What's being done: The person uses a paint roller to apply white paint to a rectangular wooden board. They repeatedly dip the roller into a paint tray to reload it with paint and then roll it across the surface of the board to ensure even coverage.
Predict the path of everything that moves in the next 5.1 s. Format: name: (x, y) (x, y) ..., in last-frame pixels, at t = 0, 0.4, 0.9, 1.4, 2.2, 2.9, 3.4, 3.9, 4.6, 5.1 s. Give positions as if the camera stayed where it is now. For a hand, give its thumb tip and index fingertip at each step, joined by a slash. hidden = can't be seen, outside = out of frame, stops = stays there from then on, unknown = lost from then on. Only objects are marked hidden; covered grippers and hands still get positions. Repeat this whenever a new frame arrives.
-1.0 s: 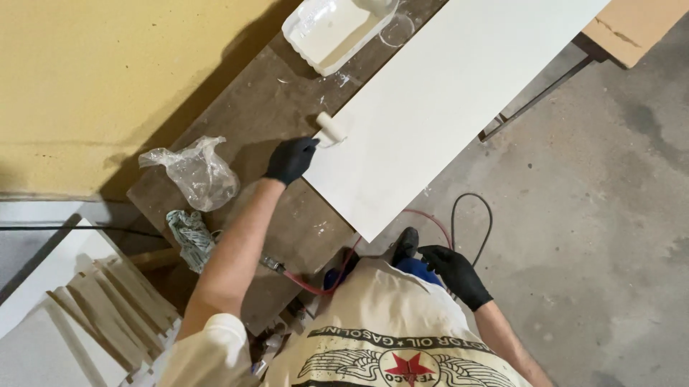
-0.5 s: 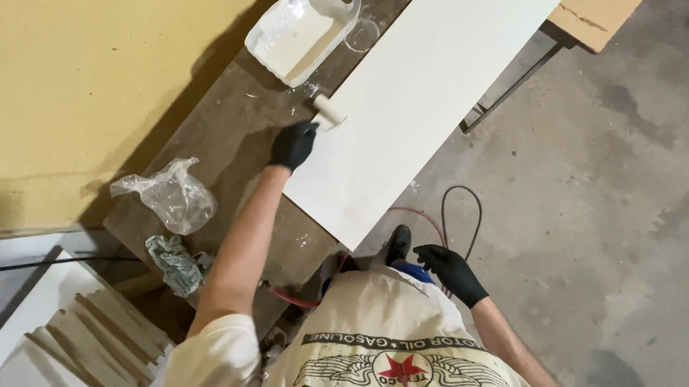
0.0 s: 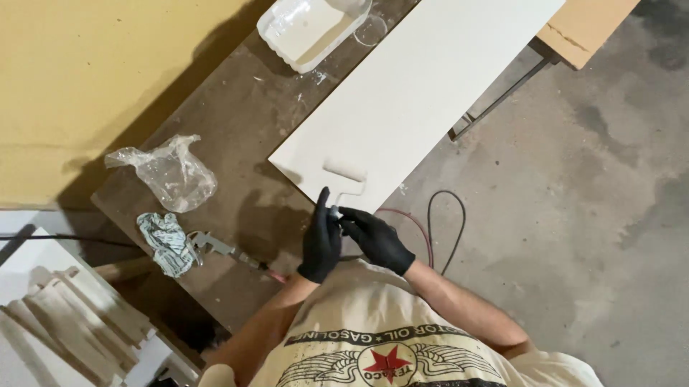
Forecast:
small white paint roller: (343, 177) (362, 205) (322, 185) (317, 180) (340, 209) (284, 159) (333, 206) (353, 228) (412, 220) (357, 216)
left hand: (332, 213)/(325, 185) (333, 240)/(330, 228) (274, 220)/(278, 214) (269, 211)/(273, 207) (255, 221)/(260, 215) (261, 217)/(265, 213) (269, 209)/(273, 206) (270, 205)/(273, 202) (268, 212)/(271, 211) (336, 257)/(330, 224)
right hand: (341, 224)/(339, 212) (379, 227)/(378, 211) (343, 206)/(334, 193) (335, 207)/(328, 193) (354, 234)/(357, 223) (301, 182)/(300, 171) (358, 237)/(347, 217) (381, 251)/(370, 240) (429, 251)/(426, 230) (335, 238)/(332, 232)

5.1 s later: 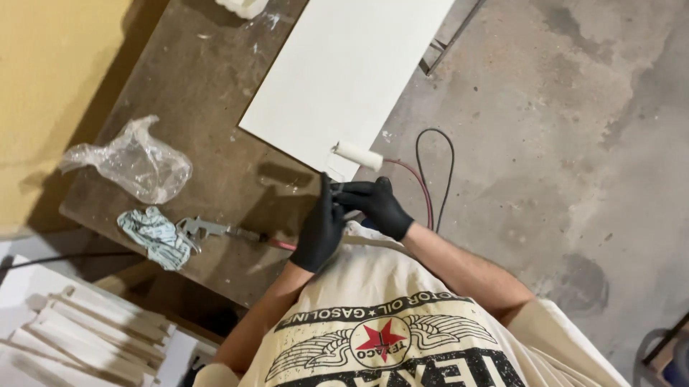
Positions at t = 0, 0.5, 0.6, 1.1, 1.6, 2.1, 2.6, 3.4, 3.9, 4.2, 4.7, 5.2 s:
small white paint roller: (352, 160) (317, 174) (323, 175) (353, 135) (362, 126) (243, 142) (254, 105) outside outside outside outside outside
left hand: (341, 208)/(326, 176) (300, 202)/(306, 185) (306, 206)/(312, 189) (341, 163)/(347, 146) (351, 153)/(357, 136) (227, 171)/(234, 159) (241, 131)/(246, 118) outside outside outside outside outside
right hand: (335, 187)/(330, 183) (411, 219)/(408, 218) (419, 219)/(415, 220) (419, 223)/(415, 222) (422, 213)/(418, 212) (414, 205)/(410, 203) (427, 202)/(423, 201) (505, 121)/(490, 118) (536, 73)/(516, 57) (536, 63)/(520, 49) (534, 70)/(519, 62) (508, 133)/(490, 128)

